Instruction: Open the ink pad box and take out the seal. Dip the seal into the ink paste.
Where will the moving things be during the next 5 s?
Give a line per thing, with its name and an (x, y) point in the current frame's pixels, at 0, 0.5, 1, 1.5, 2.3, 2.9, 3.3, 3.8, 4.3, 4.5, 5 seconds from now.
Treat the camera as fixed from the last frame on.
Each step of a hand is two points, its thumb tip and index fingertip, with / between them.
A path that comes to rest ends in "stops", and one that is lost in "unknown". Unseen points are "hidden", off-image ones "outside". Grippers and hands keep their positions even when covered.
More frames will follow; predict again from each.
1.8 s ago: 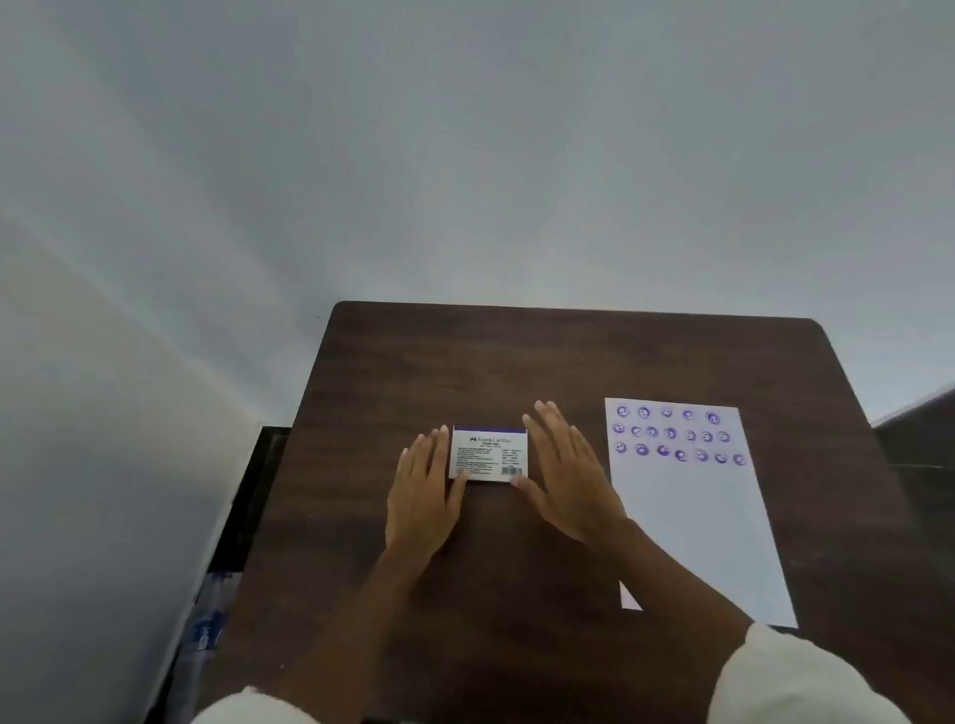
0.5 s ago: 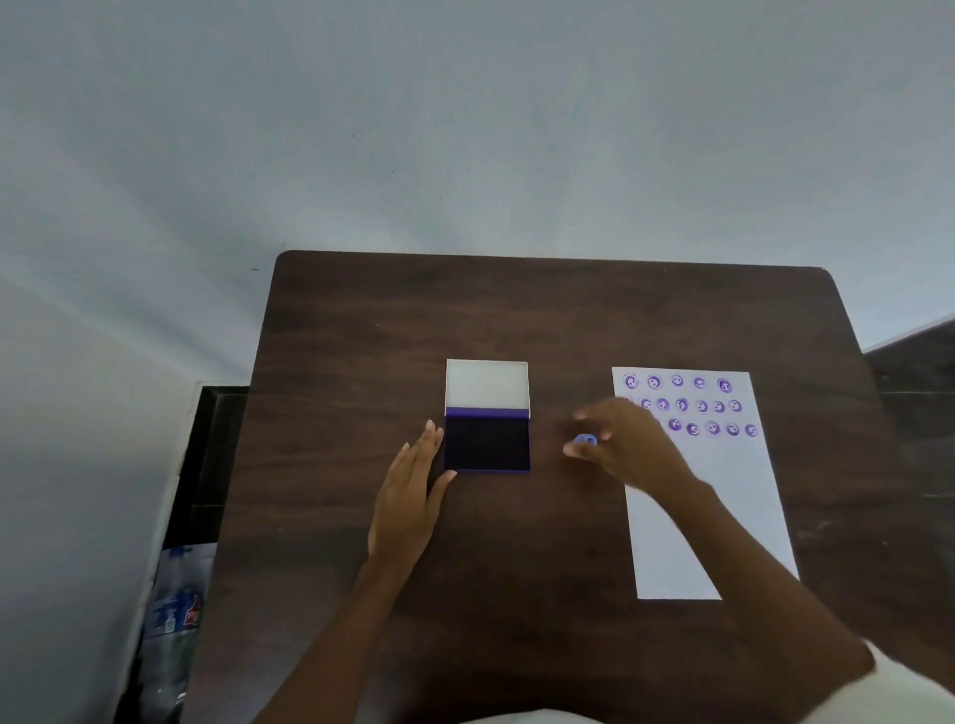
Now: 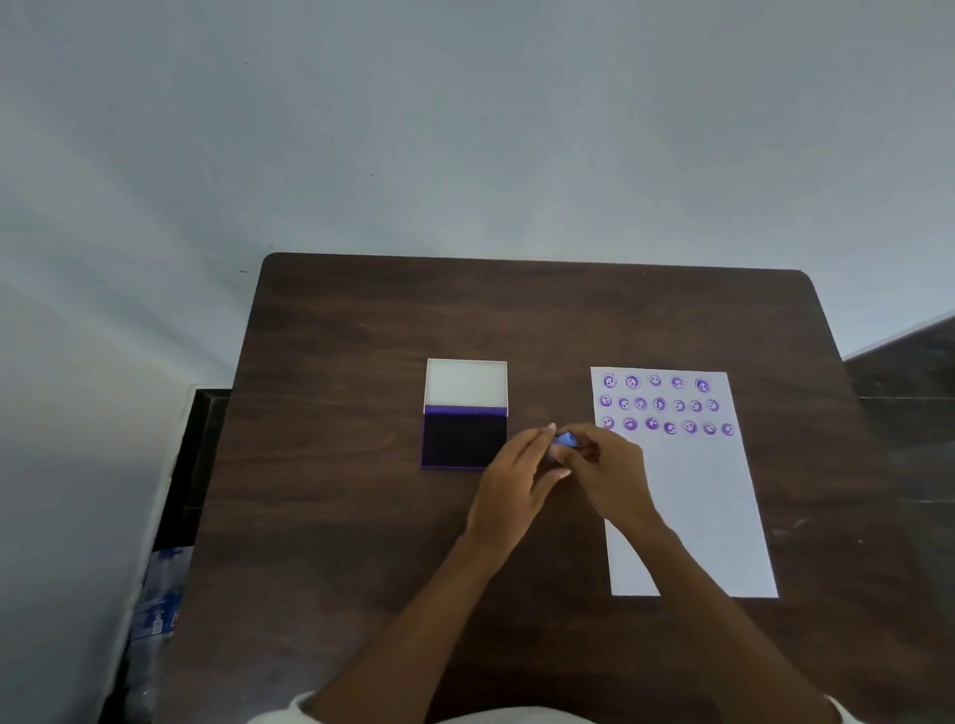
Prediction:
small blue seal stamp: (566, 440) (594, 433) (573, 420) (460, 435) (445, 431) (434, 438) (469, 441) (431, 453) (472, 443) (493, 448) (491, 452)
left hand: (564, 466)/(552, 432) (568, 444)/(556, 428) (533, 441)/(528, 421) (451, 462)/(415, 414) (453, 463)/(419, 416) (454, 461)/(420, 420) (454, 463)/(417, 418) (442, 459)/(418, 421) (453, 464)/(418, 420) stops
right hand: (556, 445)/(558, 438) (593, 426)/(587, 422) (573, 412)/(571, 410) (458, 453)/(457, 422) (438, 447)/(432, 420) (449, 452)/(425, 439) (468, 450)/(465, 429) (433, 463)/(426, 460) (465, 454)/(461, 435) (489, 459)/(482, 438) (486, 455)/(479, 440)

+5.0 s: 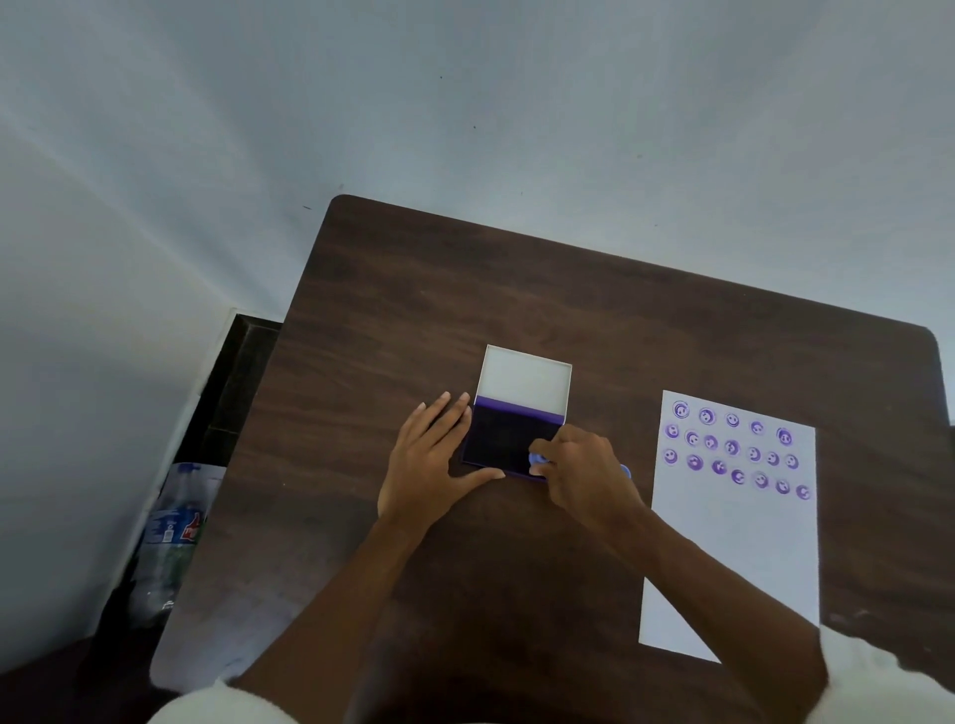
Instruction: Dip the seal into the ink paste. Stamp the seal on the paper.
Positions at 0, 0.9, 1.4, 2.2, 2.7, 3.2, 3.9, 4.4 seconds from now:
small blue seal stamp: (537, 460) (541, 438) (514, 442) (585, 467) (699, 482) (671, 480) (661, 479) (760, 488)
left hand: (495, 465)/(466, 407) (497, 464)/(466, 407) (496, 463)/(465, 408) (501, 470)/(462, 401) (644, 585)/(651, 532) (647, 591)/(649, 541) stops
right hand: (535, 464)/(529, 445) (546, 457)/(539, 440) (514, 466)/(513, 434) (585, 467)/(586, 458) (695, 488)/(709, 477) (668, 488)/(680, 472) (656, 507)/(670, 475) (757, 489)/(761, 481)

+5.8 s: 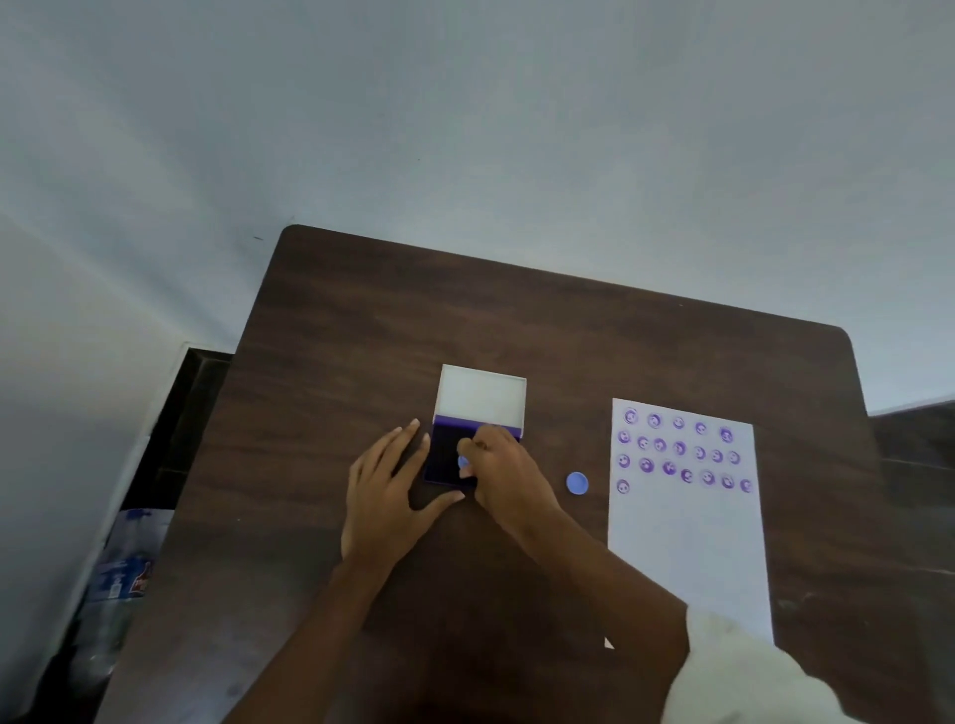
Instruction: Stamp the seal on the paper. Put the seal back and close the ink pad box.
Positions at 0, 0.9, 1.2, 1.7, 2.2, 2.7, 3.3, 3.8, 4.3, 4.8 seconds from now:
small blue seal stamp: (464, 464) (627, 484) (624, 484) (622, 483) (619, 486) (699, 491) (586, 476) (581, 480) stops
left hand: (457, 489)/(424, 436) (610, 594)/(604, 539) (610, 596)/(605, 540) (611, 596)/(605, 540) (614, 596)/(608, 542) (610, 569)/(606, 523) (549, 490)/(542, 455) (558, 488)/(546, 455) (564, 492)/(552, 460) (431, 420)/(437, 395)
right hand: (466, 476)/(459, 447) (624, 511)/(634, 480) (619, 513)/(627, 483) (619, 509)/(627, 479) (617, 512)/(628, 480) (695, 486)/(701, 481) (584, 485)/(591, 472) (573, 491)/(581, 472) (566, 500)/(574, 478) (554, 450)/(564, 423)

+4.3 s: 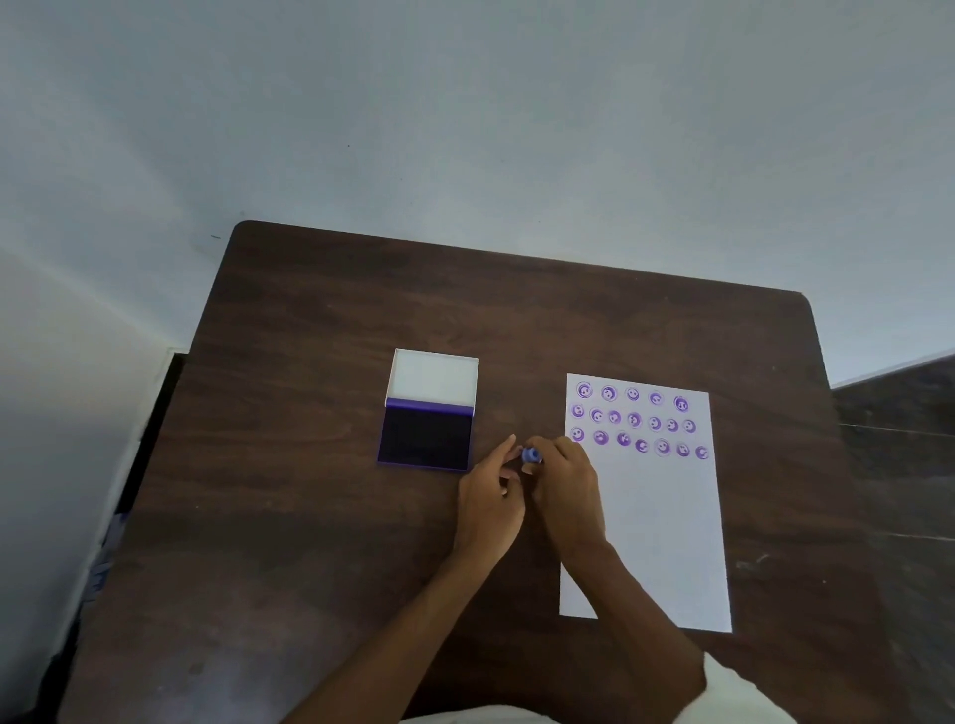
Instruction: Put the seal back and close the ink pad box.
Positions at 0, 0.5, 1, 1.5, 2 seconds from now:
purple ink pad box with white lid: (428, 417) (428, 417) (429, 415) (427, 427) (429, 437)
left hand: (517, 467)/(508, 437) (380, 402)/(386, 378) (383, 380)/(374, 360) (365, 397)/(375, 376) (380, 450)/(386, 428)
right hand: (523, 476)/(530, 454) (498, 425)/(508, 398) (446, 401)/(474, 368) (467, 437)/(487, 390) (463, 492)/(472, 444)

